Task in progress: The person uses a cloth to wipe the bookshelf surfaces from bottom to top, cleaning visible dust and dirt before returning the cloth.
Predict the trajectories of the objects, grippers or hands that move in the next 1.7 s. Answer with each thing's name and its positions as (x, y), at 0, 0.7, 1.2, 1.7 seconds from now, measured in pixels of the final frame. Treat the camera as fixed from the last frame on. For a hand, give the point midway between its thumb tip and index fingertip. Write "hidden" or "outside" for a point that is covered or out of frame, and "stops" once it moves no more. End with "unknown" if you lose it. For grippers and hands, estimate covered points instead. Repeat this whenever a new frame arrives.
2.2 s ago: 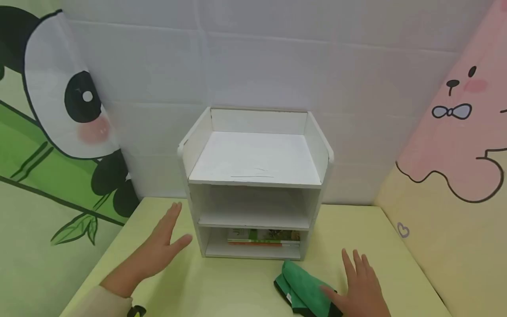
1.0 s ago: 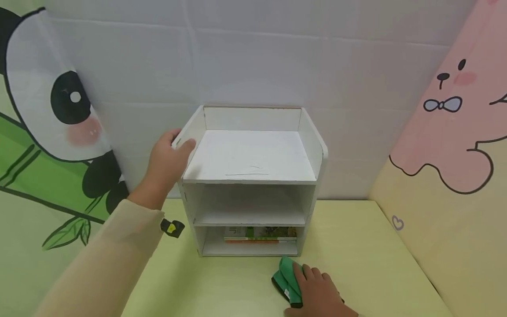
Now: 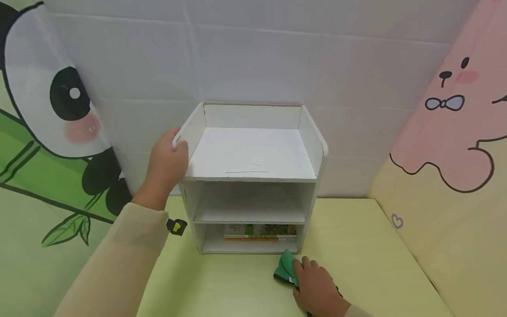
green cloth with black trim: (290, 271) (298, 262) (334, 213) (341, 162)
right hand: (287, 275) (298, 266) (333, 219) (331, 151)

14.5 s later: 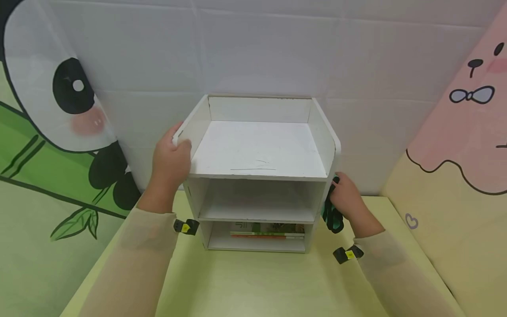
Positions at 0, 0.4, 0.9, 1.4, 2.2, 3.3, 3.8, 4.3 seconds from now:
green cloth with black trim: (332, 209) (328, 220) (321, 238) (320, 244) (318, 253) (334, 106) (323, 99) (321, 100)
right hand: (320, 180) (316, 191) (308, 206) unknown

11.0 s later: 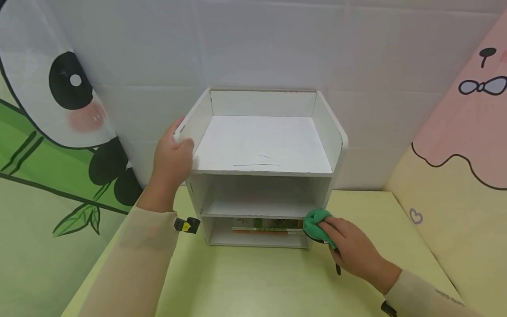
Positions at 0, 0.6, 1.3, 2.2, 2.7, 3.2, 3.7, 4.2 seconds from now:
green cloth with black trim: hidden (308, 249) (303, 254) (299, 241) (295, 241) (292, 243) (269, 247) (236, 246)

